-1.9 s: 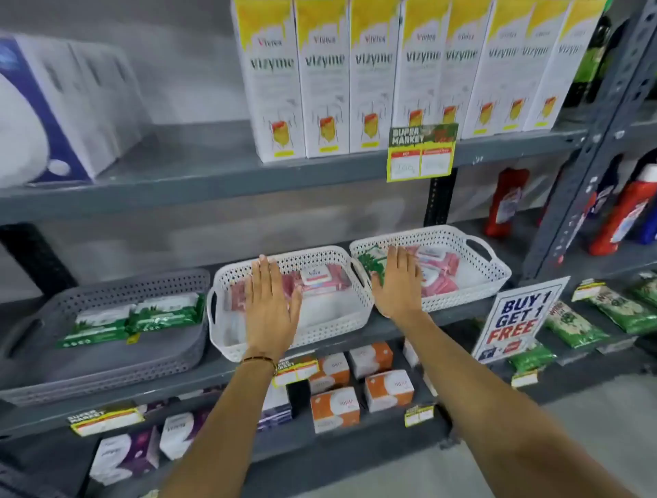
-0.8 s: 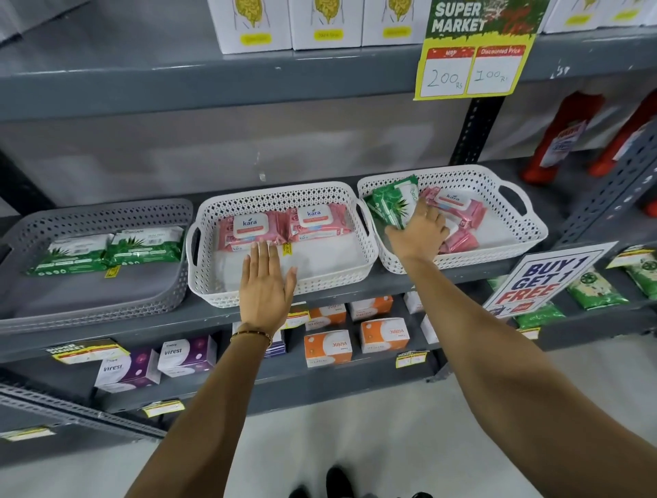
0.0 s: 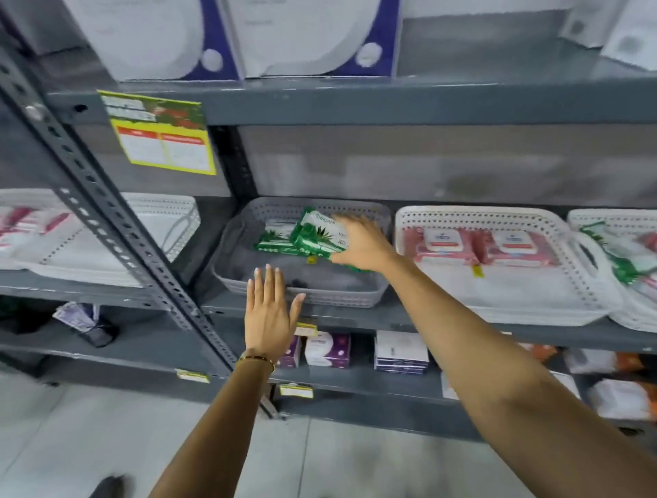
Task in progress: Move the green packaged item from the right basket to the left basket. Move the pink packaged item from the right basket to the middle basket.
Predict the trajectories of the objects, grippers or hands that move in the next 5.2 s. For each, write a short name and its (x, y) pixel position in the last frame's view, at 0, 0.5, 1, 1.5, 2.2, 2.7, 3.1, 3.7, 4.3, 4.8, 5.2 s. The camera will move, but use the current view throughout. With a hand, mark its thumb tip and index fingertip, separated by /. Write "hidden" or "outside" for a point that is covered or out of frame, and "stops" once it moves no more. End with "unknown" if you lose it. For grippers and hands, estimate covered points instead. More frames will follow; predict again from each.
green and white wipes pack: (320, 235) (274, 263) stops
green and white wipes pack: (619, 252) (619, 252) (619, 252) (619, 252) (609, 243) (640, 231) (499, 212) (337, 263) (344, 270) stops
left hand: (301, 290)/(275, 272) (278, 294)/(257, 274) (336, 296)/(312, 279) (495, 296)/(452, 275) (489, 293)/(451, 281) (494, 294)/(450, 274) (394, 296)/(361, 278) (339, 295)/(319, 273) (448, 302)/(418, 281) (552, 297)/(496, 280) (548, 297)/(496, 285)
right hand: (328, 259)/(331, 213) (281, 276)/(276, 240) (355, 225)/(359, 201) (599, 245)/(614, 230) (615, 261)/(650, 246) (638, 252)/outside (517, 237)/(535, 212) (354, 275)/(350, 244) (473, 243)/(473, 216) outside outside

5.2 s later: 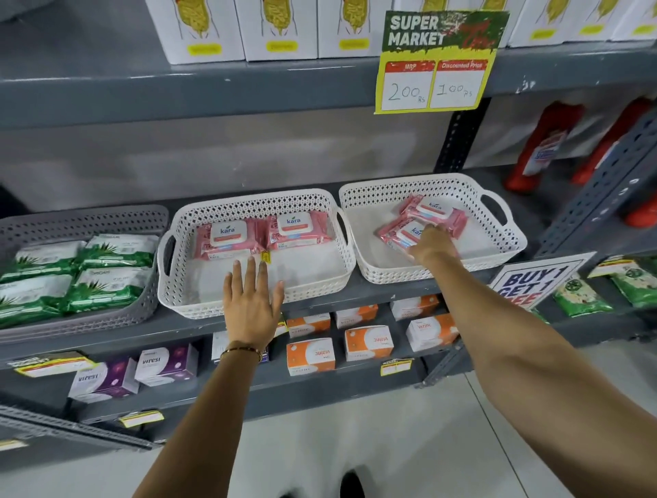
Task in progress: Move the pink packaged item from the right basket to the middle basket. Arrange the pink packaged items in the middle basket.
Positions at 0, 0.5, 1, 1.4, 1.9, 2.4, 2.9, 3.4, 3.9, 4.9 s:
pink Kara wipes pack: (409, 235) (382, 215) (242, 256) (238, 268) (230, 271) (230, 271) (230, 271) (230, 271) (230, 271) (237, 268)
pink Kara wipes pack: (434, 214) (434, 214) (434, 214) (434, 214) (434, 214) (428, 214) (423, 212) (388, 195) (295, 248) (300, 257)
left hand: (282, 276)/(261, 271) (276, 282)/(257, 270) (206, 296)/(193, 284) (215, 294)/(199, 281) (342, 274)/(319, 267) (379, 265)/(353, 254) (379, 265)/(353, 254) (361, 264)/(333, 255) (257, 276)/(236, 254) (235, 278)/(232, 246)
right hand: (411, 249)/(431, 229) (376, 230)/(396, 203) (236, 275)/(239, 237) (237, 273)/(239, 235) (384, 215)/(387, 198) (427, 228)/(443, 203) (430, 224)/(433, 200) (391, 213)/(396, 183) (306, 260)/(292, 228) (301, 259)/(303, 242)

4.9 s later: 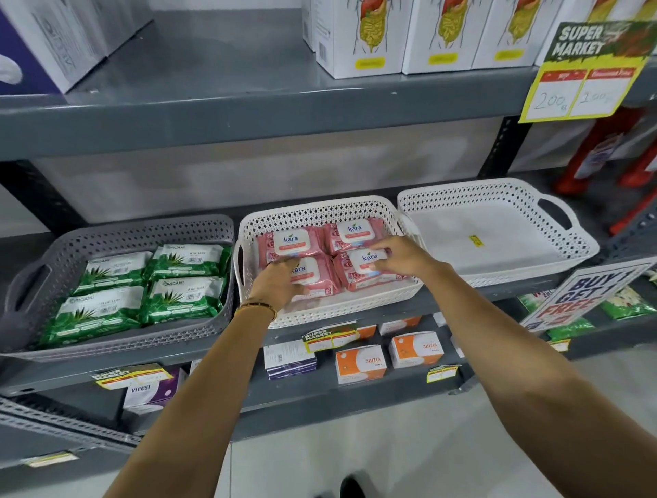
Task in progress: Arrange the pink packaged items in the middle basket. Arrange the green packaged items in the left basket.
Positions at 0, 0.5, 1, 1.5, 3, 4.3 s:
left hand: (309, 287)/(301, 255) (322, 249)/(296, 227) (319, 252)/(298, 231) (173, 250)/(153, 227) (113, 280)/(118, 262) (131, 277)/(120, 255)
right hand: (371, 267)/(369, 249) (343, 245)/(348, 218) (341, 245)/(346, 221) (229, 232)/(240, 211) (196, 267)/(169, 250) (158, 273)/(176, 247)

